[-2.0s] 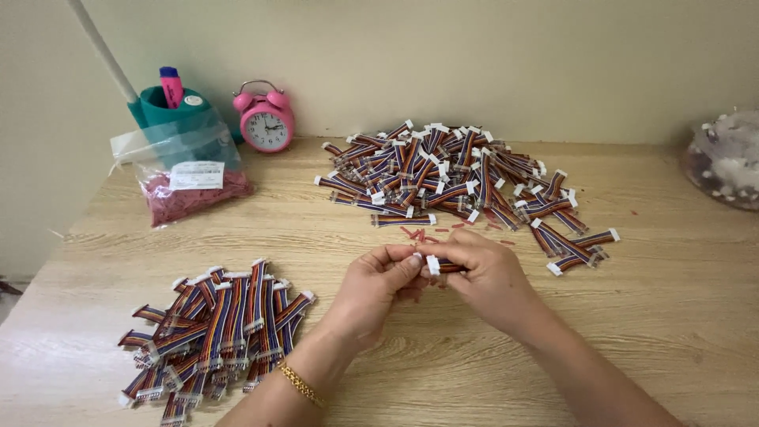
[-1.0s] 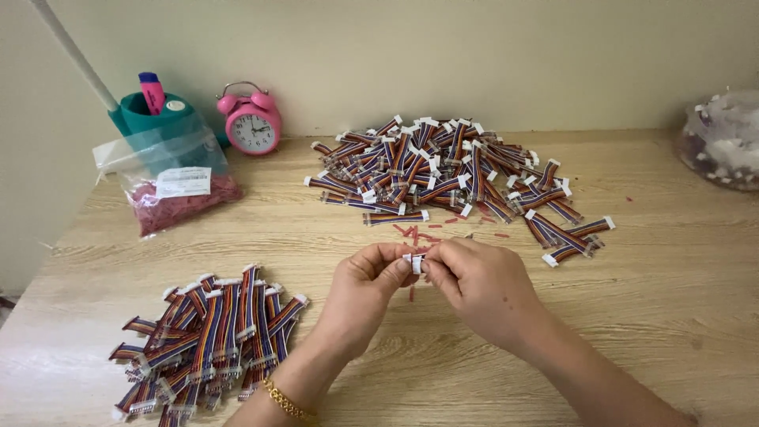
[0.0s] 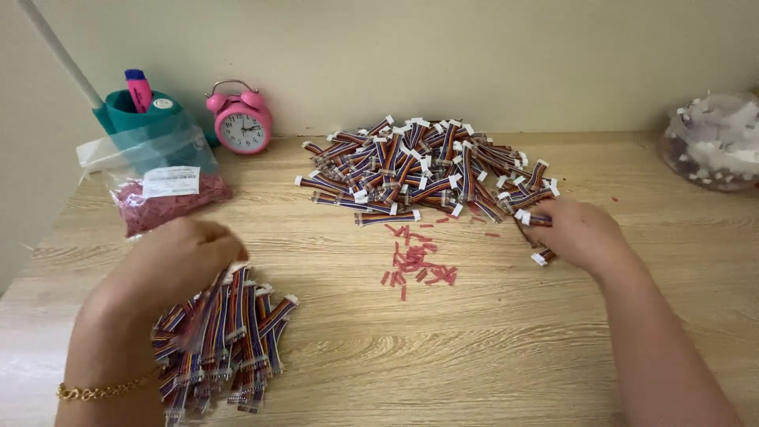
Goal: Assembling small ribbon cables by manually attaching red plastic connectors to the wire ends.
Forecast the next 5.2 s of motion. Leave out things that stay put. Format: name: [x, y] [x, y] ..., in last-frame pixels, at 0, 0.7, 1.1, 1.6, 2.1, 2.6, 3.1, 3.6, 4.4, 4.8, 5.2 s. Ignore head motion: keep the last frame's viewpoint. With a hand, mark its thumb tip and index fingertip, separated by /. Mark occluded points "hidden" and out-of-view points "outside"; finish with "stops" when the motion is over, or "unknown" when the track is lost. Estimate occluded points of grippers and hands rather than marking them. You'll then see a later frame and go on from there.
ribbon cable with large white plug: [535, 219] [552, 223] [524, 226] [467, 267] [462, 247] [443, 276] [439, 276] [438, 269] [456, 244] [455, 238] [444, 259]
rainbow ribbon cable: [538, 229] [529, 227] [504, 241] [425, 269] [414, 258] [393, 222] [399, 232] [400, 232] [406, 254] [413, 262] [416, 269]
left hand: [234, 242]/[248, 262] [362, 264]/[377, 255] [402, 260]/[409, 239] [403, 265]/[407, 257] [390, 257]/[395, 244] [356, 236]/[358, 224] [361, 240]/[364, 229] [362, 242]/[363, 227] [394, 254]/[398, 239] [405, 262]/[414, 248] [419, 258]/[418, 254]
right hand: [527, 231]/[528, 224] [536, 232]/[559, 239] [502, 247]/[503, 255] [443, 280]/[446, 282] [434, 260]/[433, 250] [442, 294]/[442, 284] [444, 294]/[445, 284] [441, 288]/[437, 276] [428, 253]/[418, 252] [427, 259]/[421, 245] [420, 271]/[416, 244]

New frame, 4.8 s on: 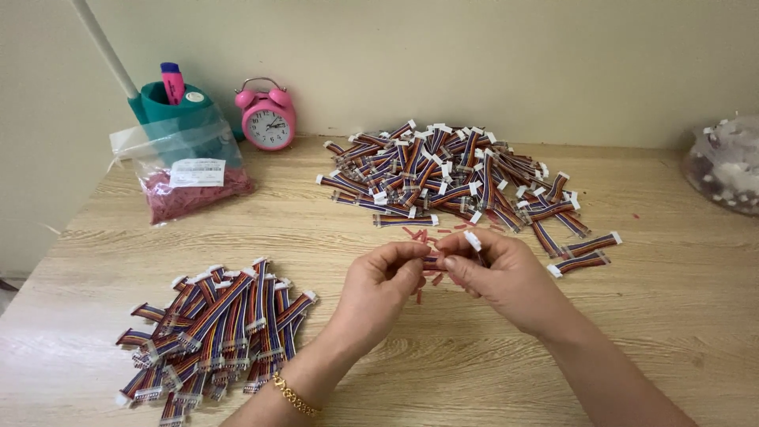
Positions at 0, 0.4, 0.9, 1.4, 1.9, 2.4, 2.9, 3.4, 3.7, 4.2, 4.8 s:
ribbon cable with large white plug: [474, 243] [462, 264] [468, 252] [455, 260] [454, 267] [454, 266] [455, 270] [454, 268] [446, 257] [425, 312] [390, 395]
rainbow ribbon cable: [433, 263] [436, 271] [449, 284] [435, 275] [428, 282] [432, 268] [432, 271] [432, 266] [444, 267] [419, 232] [427, 240]
small red plastic connector: hidden hidden [433, 256] [427, 254] [426, 259] [428, 268] hidden hidden hidden [376, 398] [406, 317]
left hand: [423, 264]/[432, 250] [437, 261]/[436, 256] [427, 260]/[429, 264] [425, 264]/[425, 267] [423, 270]/[427, 270] [421, 268]/[413, 240] [424, 272]/[415, 250] [425, 272]/[421, 257] [415, 264]/[416, 252] [379, 240]/[377, 226] [386, 246]/[386, 233]
right hand: [445, 262]/[439, 248] [437, 273]/[435, 247] [439, 261]/[440, 233] [434, 270]/[434, 242] [428, 277]/[420, 252] [435, 280]/[430, 257] [433, 284]/[433, 262] [428, 282]/[427, 257] [431, 293]/[434, 233] [424, 340]/[407, 309] [386, 394]/[372, 395]

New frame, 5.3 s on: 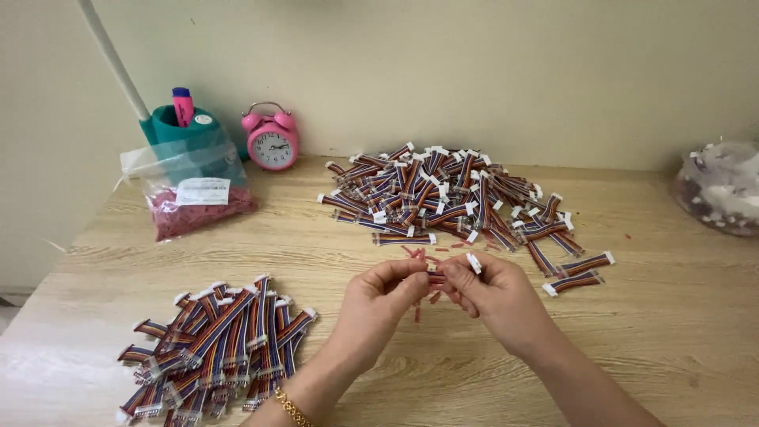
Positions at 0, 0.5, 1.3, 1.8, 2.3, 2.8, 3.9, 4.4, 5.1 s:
ribbon cable with large white plug: [476, 264] [469, 269] [468, 275] [462, 290] [462, 290] [459, 301] [446, 316] [450, 304] [454, 297]
rainbow ribbon cable: [439, 279] [434, 283] [442, 295] [454, 318] [437, 303] [438, 286] [434, 291] [431, 287] [430, 286]
left hand: [427, 281]/[428, 269] [421, 278]/[424, 282] [419, 273]/[435, 279] [431, 291]/[437, 294] [426, 285]/[429, 291] [414, 279]/[413, 266] [420, 287]/[413, 266] [418, 283]/[410, 269] [420, 283]/[417, 265]
right hand: [446, 267]/[439, 277] [439, 275]/[435, 281] [441, 278]/[434, 276] [450, 289]/[433, 278] [433, 297]/[430, 275] [446, 305]/[440, 273] [429, 306]/[431, 283] [453, 303]/[430, 276] [457, 304]/[427, 274]

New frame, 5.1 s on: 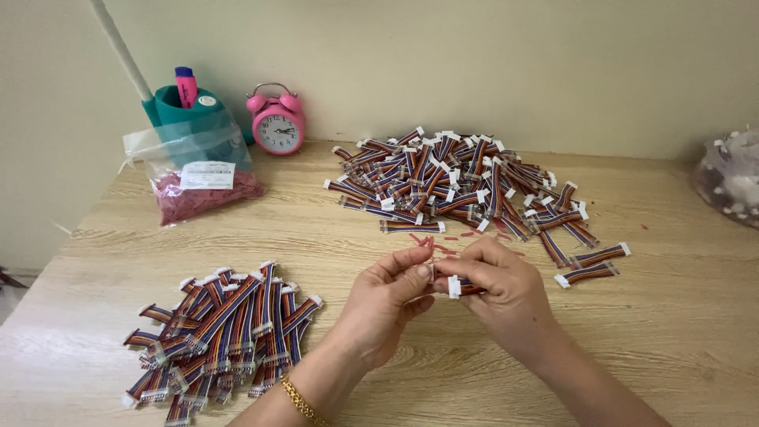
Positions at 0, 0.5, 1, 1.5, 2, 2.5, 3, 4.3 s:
ribbon cable with large white plug: [465, 287] [463, 290] [452, 282] [441, 274] [443, 280] [489, 238] [582, 262] [480, 293]
rainbow ribbon cable: [440, 275] [438, 278] [433, 274] [435, 268] [440, 273] [439, 260] [249, 307] [283, 306]
rainbow ribbon cable: [587, 273] [587, 273] [587, 273] [587, 273] [587, 273] [587, 273] [573, 276] [458, 289]
left hand: [430, 272]/[426, 254] [429, 273]/[430, 267] [424, 271]/[427, 264] [425, 268]/[428, 261] [435, 276]/[440, 268] [396, 249]/[404, 240] [272, 254]/[277, 282] [446, 293]/[453, 290]
right hand: [467, 294]/[437, 263] [440, 289]/[434, 270] [443, 289]/[428, 257] [451, 281]/[454, 285] [452, 284]/[453, 291] [498, 246]/[486, 246] [582, 279]/[587, 281] [462, 303]/[451, 293]

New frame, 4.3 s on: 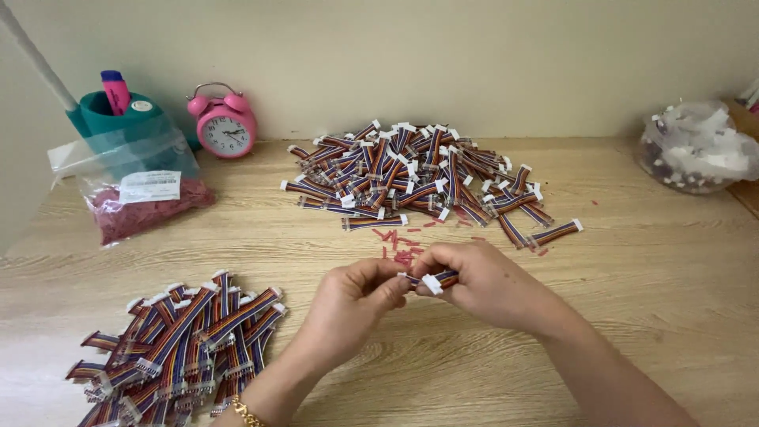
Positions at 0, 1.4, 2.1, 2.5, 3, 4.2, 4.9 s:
ribbon cable with large white plug: [441, 281] [455, 236] [433, 261] [426, 273] stops
rainbow ribbon cable: [414, 281] [408, 291] [414, 312] [409, 319] [419, 323] [396, 278] [398, 276]
small red plastic connector: hidden [417, 251] [404, 269] [395, 270] [395, 271] [400, 277] [401, 275]
left hand: [408, 285]/[415, 281] [379, 266]/[384, 258] [406, 281]/[409, 283] [396, 281]/[393, 292] [394, 272]/[389, 287] [393, 272]/[386, 254] [393, 272]/[384, 255]
right hand: [425, 293]/[414, 284] [431, 253]/[418, 246] [409, 266]/[408, 267] [405, 278]/[393, 271] [401, 289]/[393, 270] [403, 289]/[400, 271] [411, 289]/[406, 272]

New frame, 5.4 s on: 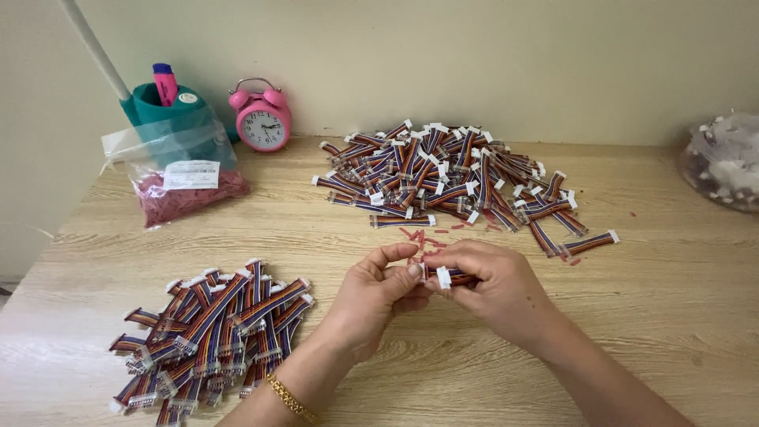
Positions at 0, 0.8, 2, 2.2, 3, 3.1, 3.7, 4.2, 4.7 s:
right hand: [430, 287]/[423, 262] [467, 290]/[425, 260] [455, 292]/[427, 256] [430, 282]/[423, 259] [425, 286]/[421, 260] [426, 283]/[422, 260] [427, 280]/[426, 256] [433, 291]/[429, 265] [425, 281]/[425, 258]

